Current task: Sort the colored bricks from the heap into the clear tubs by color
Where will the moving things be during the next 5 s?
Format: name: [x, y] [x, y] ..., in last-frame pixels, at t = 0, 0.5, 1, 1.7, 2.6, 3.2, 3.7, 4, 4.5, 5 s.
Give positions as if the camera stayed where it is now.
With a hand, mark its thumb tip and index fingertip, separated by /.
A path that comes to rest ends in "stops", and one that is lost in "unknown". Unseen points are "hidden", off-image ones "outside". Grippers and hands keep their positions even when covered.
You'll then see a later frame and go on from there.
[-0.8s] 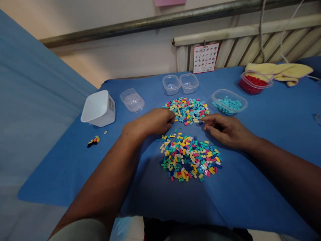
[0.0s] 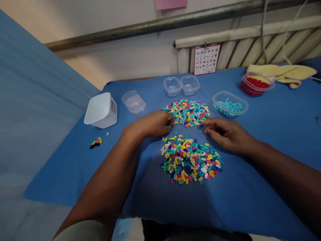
left hand: [166, 129]/[171, 130] [214, 97]/[220, 96] [186, 105]/[187, 106] [169, 123]/[176, 123] [156, 121]/[168, 117] [154, 119]/[163, 116] [155, 122]/[163, 120] [155, 123]/[164, 121] [157, 124]/[168, 121] [161, 127]/[170, 125]
right hand: [208, 133]/[201, 126] [203, 139]/[196, 136] [204, 139]/[197, 135] [203, 139]/[196, 137] [204, 140]/[197, 139] stops

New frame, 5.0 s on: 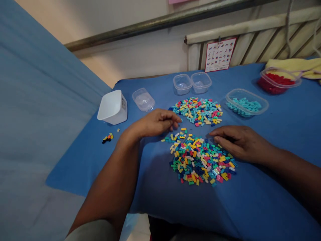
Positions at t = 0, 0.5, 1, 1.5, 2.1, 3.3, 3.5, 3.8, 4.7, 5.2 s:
left hand: [170, 123]/[179, 122] [171, 118]/[173, 117] [178, 123]/[184, 121] [173, 126]/[183, 119] [173, 122]/[175, 122] [208, 99]/[211, 99] [197, 114]/[204, 112] [196, 118]/[202, 116] [197, 118]/[199, 106] [203, 118]/[203, 105]

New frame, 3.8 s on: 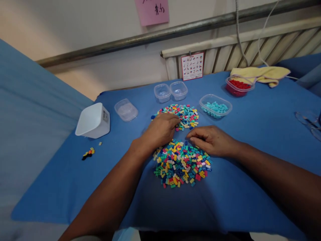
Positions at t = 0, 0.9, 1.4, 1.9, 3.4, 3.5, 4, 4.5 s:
left hand: [176, 126]/[182, 123] [177, 125]/[180, 114] [183, 125]/[183, 113] [164, 125]/[164, 128] [162, 141]/[175, 133] [163, 141]/[175, 134] [165, 138]/[175, 132] [169, 139]/[177, 133]

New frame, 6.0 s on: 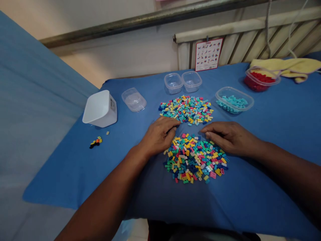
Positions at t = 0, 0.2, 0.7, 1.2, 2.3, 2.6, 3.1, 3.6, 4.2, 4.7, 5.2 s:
small bunch of light blue bricks: hidden hidden hidden hidden hidden hidden [179, 122] [178, 124] [181, 126] [183, 125] [185, 119]
left hand: [176, 129]/[182, 125] [176, 129]/[183, 125] [176, 129]/[182, 125] [176, 129]/[182, 126] [177, 125]/[182, 117] [179, 127]/[183, 118] [179, 128]/[184, 117] [178, 130]/[182, 120] [179, 128]/[186, 126] [181, 127]/[187, 128] [185, 122]/[187, 120]

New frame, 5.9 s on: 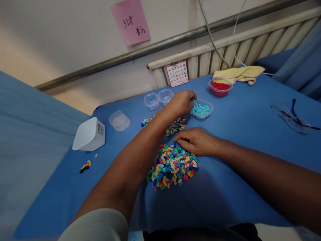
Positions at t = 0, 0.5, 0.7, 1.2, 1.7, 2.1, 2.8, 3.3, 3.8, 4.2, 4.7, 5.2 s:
left hand: [190, 103]/[196, 100] [176, 113]/[181, 112] [165, 128]/[167, 127] [162, 136]/[167, 129] [157, 140]/[169, 128] [159, 141]/[170, 132] [157, 140]/[168, 130] [156, 139]/[166, 130] [157, 141]/[168, 133] [157, 142]/[169, 136] [152, 133]/[159, 128] [158, 136]/[164, 132]
right hand: [179, 142]/[174, 144] [180, 142]/[175, 144] [181, 143]/[176, 145] [180, 144]/[176, 146] [181, 144]/[177, 146] [181, 145]/[177, 146] [181, 145]/[177, 146] [181, 145]/[177, 146] [181, 144]/[178, 146] [182, 141]/[177, 141] [190, 147]/[177, 141] [188, 147]/[178, 141]

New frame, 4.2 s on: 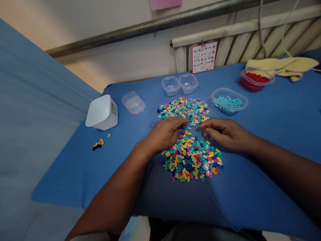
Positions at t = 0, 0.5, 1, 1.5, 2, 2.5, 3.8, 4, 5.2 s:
left hand: [175, 129]/[189, 124] [170, 118]/[179, 114] [176, 123]/[182, 119] [176, 124]/[182, 118] [176, 124]/[182, 119] [176, 123]/[181, 118] [172, 122]/[177, 114] [168, 122]/[175, 113] [163, 123]/[171, 116]
right hand: [205, 132]/[198, 131] [213, 140]/[198, 131] [210, 139]/[198, 131] [209, 139]/[198, 131] [205, 139]/[196, 133] [205, 138]/[197, 133] [205, 137]/[203, 140] [205, 136]/[203, 139] [205, 137]/[200, 138]

